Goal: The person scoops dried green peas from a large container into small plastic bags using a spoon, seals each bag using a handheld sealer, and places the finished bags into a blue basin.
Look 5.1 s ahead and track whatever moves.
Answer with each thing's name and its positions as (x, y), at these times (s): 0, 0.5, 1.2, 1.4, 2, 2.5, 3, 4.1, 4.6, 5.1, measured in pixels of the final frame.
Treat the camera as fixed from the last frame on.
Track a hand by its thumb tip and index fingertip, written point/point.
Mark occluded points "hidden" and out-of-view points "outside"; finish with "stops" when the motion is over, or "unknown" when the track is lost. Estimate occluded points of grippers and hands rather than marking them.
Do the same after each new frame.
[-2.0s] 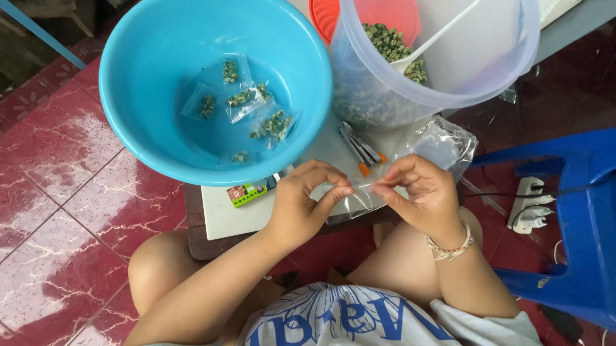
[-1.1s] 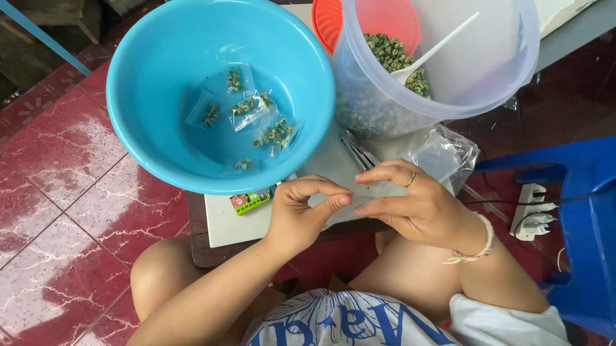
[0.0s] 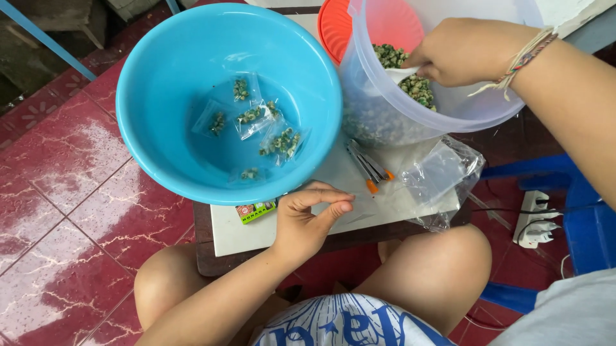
white plastic spoon: (408, 72) (408, 101) (408, 96) (427, 85) (467, 69) (476, 151) (420, 199) (374, 196) (386, 184) (490, 86)
small clear plastic bag: (362, 206) (360, 205) (358, 204) (357, 202) (355, 202) (354, 205) (354, 212) (346, 212) stops
left hand: (351, 206)/(351, 198) (350, 203)/(350, 199) (348, 205)/(345, 194) (348, 202)/(346, 192) (347, 201)/(345, 189) (346, 204)/(343, 191) (349, 212)/(346, 198) (354, 221)/(354, 204) (350, 225)/(354, 183) (349, 221)/(359, 198)
right hand: (423, 71)/(404, 65) (418, 104)/(423, 109) (433, 94)/(416, 90) (451, 86)/(434, 79) (502, 65)/(493, 55) (526, 146)/(500, 138) (457, 200)/(434, 192) (409, 193)/(393, 191) (436, 174)/(409, 175) (522, 88)/(516, 78)

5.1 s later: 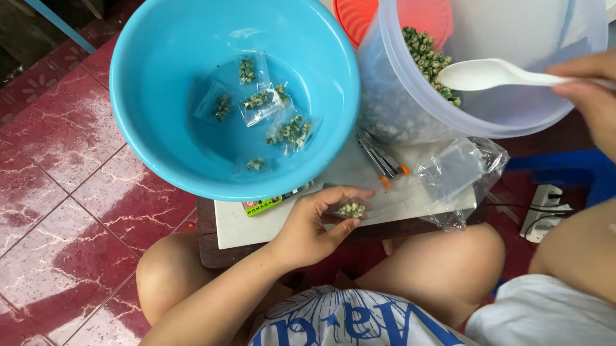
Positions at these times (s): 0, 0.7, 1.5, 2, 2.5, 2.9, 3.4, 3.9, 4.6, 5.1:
white plastic spoon: (520, 76) (451, 101) (458, 140) (464, 171) (416, 203) (430, 199) (409, 201) (417, 194) (419, 116) (421, 69)
small clear plastic bag: (358, 207) (357, 205) (356, 203) (362, 218) (369, 214) (373, 209) (364, 209) (361, 207) (354, 217) (352, 209)
left hand: (358, 221)/(371, 197) (352, 220)/(369, 193) (356, 218)/(368, 186) (362, 234)/(380, 205) (364, 237)/(378, 202) (362, 229)/(377, 199) (361, 227)/(373, 195) (360, 224)/(371, 193) (357, 219)/(369, 206) (356, 212)/(360, 201)
right hand: (560, 80)/(554, 68) (486, 93)/(468, 94) unknown

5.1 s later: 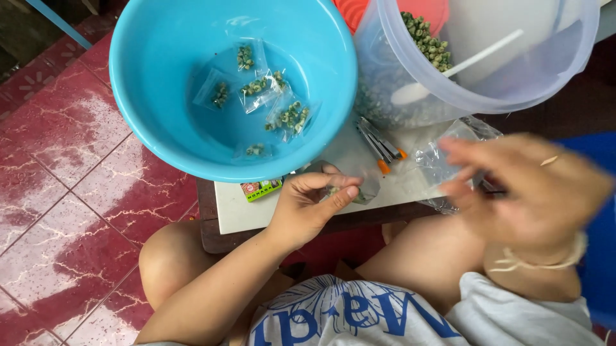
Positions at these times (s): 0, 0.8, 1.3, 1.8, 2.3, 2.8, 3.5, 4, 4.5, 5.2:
small clear plastic bag: (351, 189) (358, 192) (358, 201) (357, 199) (358, 200) (355, 201) (354, 190) (354, 200) (353, 204) (358, 198)
left hand: (355, 193)/(359, 181) (351, 184)/(350, 178) (347, 178)/(351, 169) (345, 176)/(349, 167) (347, 175)/(348, 166) (346, 181)/(348, 175) (349, 182)/(346, 173) (345, 178)/(350, 166) (346, 183)/(352, 176) (352, 187)/(350, 169)
right hand: (448, 173)/(454, 134) (371, 172)/(366, 162) (370, 170)/(365, 164) (371, 171)/(367, 171) (370, 175)/(364, 175) (364, 178)/(361, 173) (362, 188)/(359, 167) (363, 182)/(363, 174) (366, 183)/(362, 181) (366, 181)/(363, 172)

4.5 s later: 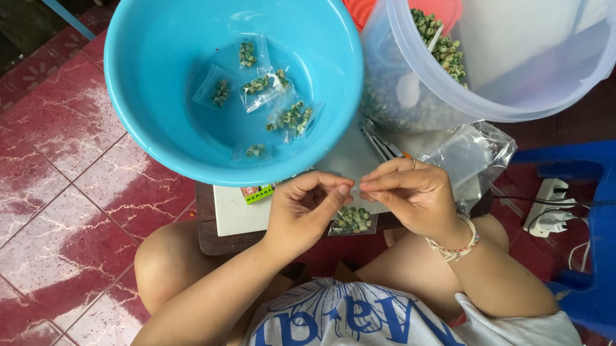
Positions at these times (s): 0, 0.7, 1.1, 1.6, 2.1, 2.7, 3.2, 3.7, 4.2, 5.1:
small clear plastic bag: (353, 211) (359, 206) (358, 208) (354, 209) (363, 202) (357, 203) (364, 207) (362, 206) stops
left hand: (347, 190)/(354, 183) (353, 194)/(351, 175) (353, 192)/(351, 179) (353, 188)/(350, 183) (354, 192)/(348, 185) (351, 186)/(353, 183) (353, 190)/(362, 181) (354, 195)/(359, 187) (354, 197)/(358, 183) (360, 199)/(361, 191)
right hand: (367, 190)/(364, 188) (368, 188)/(365, 178) (364, 193)/(364, 179) (362, 187)/(358, 181) (361, 189)/(366, 180) (373, 180)/(373, 175) (376, 185)/(378, 184) (379, 188)/(379, 193) (365, 191)/(367, 186) (362, 196)/(367, 192)

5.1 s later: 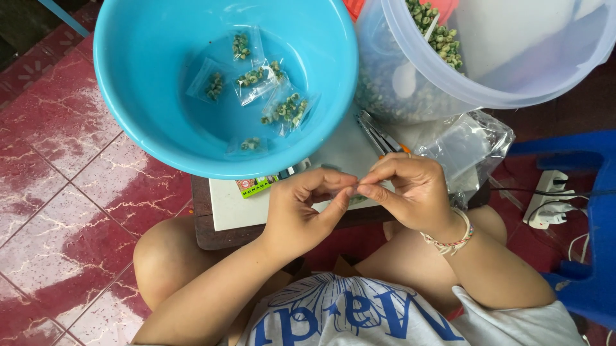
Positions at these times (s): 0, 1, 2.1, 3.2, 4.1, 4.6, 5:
left hand: (356, 191)/(357, 183) (328, 196)/(333, 194) (345, 199)/(347, 200) (351, 189)/(354, 181) (348, 188)/(350, 180) (351, 196)/(356, 189) (349, 193)/(352, 183)
right hand: (358, 188)/(363, 184) (359, 191)/(363, 189) (391, 170)/(382, 176) (368, 186)/(364, 187) (380, 190)/(381, 187) (379, 188)/(378, 196) (370, 201)/(369, 181)

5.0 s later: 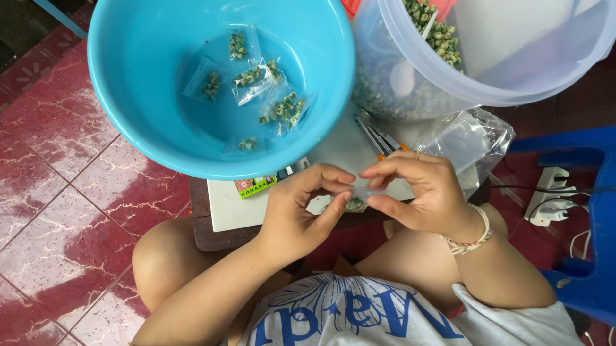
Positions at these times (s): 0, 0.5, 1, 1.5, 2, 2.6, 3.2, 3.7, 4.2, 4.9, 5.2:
left hand: (347, 192)/(350, 182) (353, 198)/(351, 179) (351, 191)/(354, 188) (351, 188)/(352, 184) (355, 196)/(356, 194) (330, 202)/(336, 206) (352, 195)/(351, 202) (353, 199)/(352, 205) (353, 196)/(351, 201) (351, 190)/(354, 195) (341, 184)/(355, 183)
right hand: (368, 200)/(367, 180) (367, 194)/(371, 200) (363, 195)/(365, 200) (363, 192)/(360, 187) (360, 195)/(364, 207) (369, 193)/(373, 207) (364, 198)/(368, 207) (362, 200)/(365, 204) (375, 188)/(376, 200) (361, 188)/(366, 195) (363, 182)/(368, 190)

